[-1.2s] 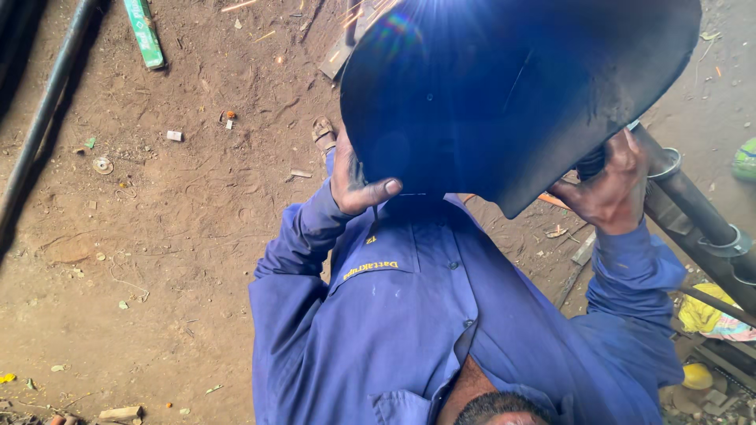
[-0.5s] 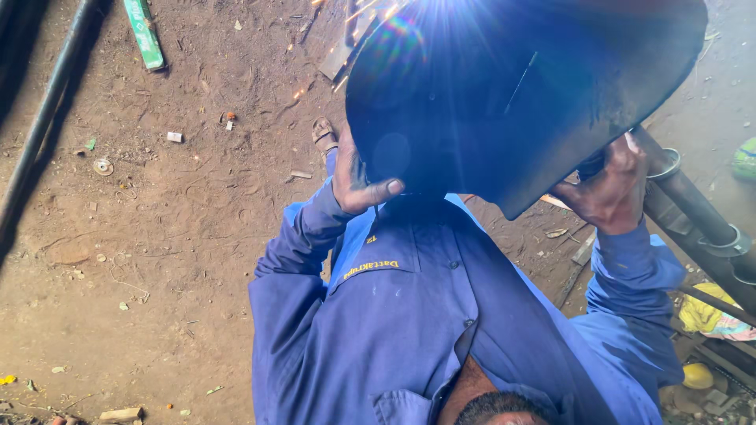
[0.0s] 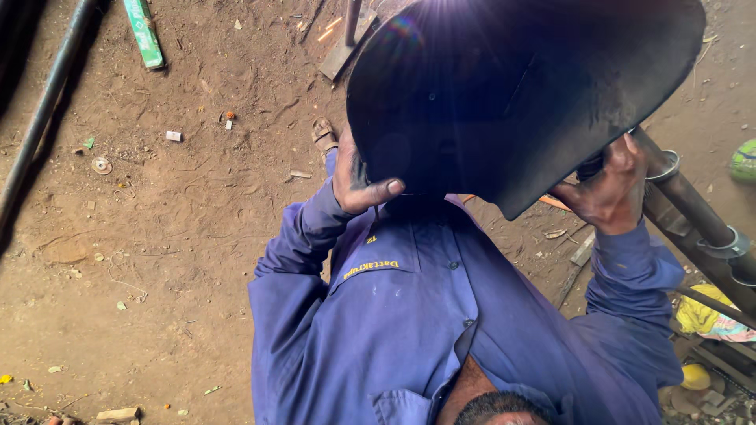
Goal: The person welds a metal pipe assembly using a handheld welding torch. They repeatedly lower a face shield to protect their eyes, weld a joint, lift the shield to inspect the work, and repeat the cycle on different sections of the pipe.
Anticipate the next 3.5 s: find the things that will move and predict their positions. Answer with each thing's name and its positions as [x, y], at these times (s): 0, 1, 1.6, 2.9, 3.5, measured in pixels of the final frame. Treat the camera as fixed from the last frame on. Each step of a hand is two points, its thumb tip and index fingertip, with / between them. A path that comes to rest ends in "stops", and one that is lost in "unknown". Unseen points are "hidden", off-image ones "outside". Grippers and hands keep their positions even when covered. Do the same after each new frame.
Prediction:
dark welding face shield: [514, 94] [516, 100] [518, 100] [577, 142] [535, 313]
red and black welding electrode holder: [589, 165] [588, 170] [588, 170] [616, 45] [545, 129]
left hand: [398, 187]/[381, 101] [400, 190]/[384, 107] [402, 190]/[388, 105] [443, 192]/[450, 98] [399, 188]/[432, 138]
right hand: [529, 172]/[575, 124] [527, 177]/[573, 130] [530, 174]/[570, 137] [574, 142]/[633, 94] [499, 163]/[567, 124]

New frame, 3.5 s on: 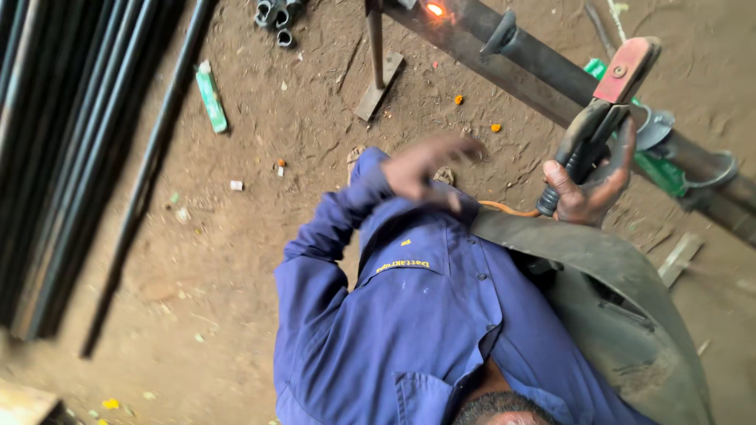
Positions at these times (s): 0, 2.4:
dark welding face shield: [614, 325] [426, 319]
red and black welding electrode holder: [597, 124] [476, 182]
right hand: [549, 165]/[623, 116] [429, 206]/[499, 193]

